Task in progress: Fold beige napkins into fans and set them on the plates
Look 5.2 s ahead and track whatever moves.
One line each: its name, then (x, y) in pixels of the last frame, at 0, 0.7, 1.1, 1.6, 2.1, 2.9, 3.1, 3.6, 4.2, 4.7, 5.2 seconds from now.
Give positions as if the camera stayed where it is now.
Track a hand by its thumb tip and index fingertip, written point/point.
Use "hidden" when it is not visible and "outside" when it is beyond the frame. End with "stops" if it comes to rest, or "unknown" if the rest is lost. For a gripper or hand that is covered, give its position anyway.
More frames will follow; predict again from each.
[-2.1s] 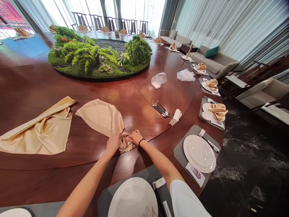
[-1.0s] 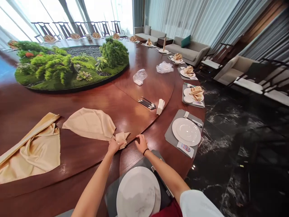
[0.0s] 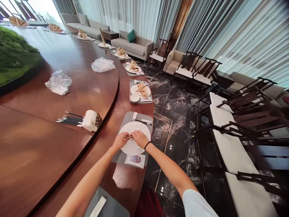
beige cloth napkin: outside outside outside outside outside outside outside outside outside outside (28, 169)
left hand: (129, 138)/(129, 138) (119, 146)/(121, 138) outside unknown
right hand: (133, 137)/(131, 135) (142, 158)/(140, 151) (104, 213)/(97, 211) outside unknown

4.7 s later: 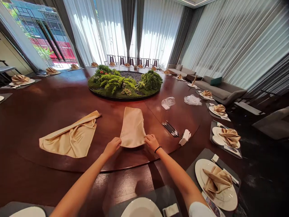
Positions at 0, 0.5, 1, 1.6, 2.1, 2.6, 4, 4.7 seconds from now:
beige cloth napkin: (133, 128) (134, 138) (134, 138) (133, 144) (133, 141) (132, 148) (132, 152) (132, 156)
left hand: (119, 146)/(121, 146) (123, 155)/(124, 153) (126, 160)/(125, 155) (121, 161)/(120, 160) (132, 160)/(130, 155) (119, 159)/(120, 159) (123, 160)/(126, 153) (116, 164)/(127, 160)
right hand: (146, 142)/(144, 143) (148, 154)/(146, 151) (146, 160)/(144, 152) (148, 157)/(148, 157) (144, 154)/(142, 152) (147, 155)/(146, 156) (144, 152)/(142, 151) (143, 146)/(142, 146)

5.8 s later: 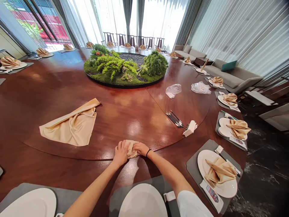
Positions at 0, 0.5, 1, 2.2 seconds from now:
beige cloth napkin: (131, 148) (129, 148) (130, 149) (131, 156)
left hand: (127, 154)/(129, 144) (130, 150)/(126, 146) (129, 147)/(126, 145) (133, 157)/(131, 154)
right hand: (135, 150)/(132, 152) (132, 145)/(132, 147) (131, 147)/(132, 148) (147, 180)/(147, 173)

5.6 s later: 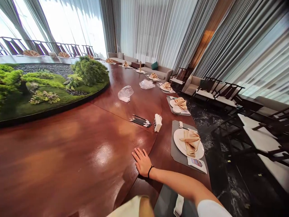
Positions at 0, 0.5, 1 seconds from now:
bunch of black chopsticks: (140, 121) (139, 123) (134, 130)
right hand: (135, 164)/(132, 153) (137, 130)/(139, 120) (132, 130)/(137, 126)

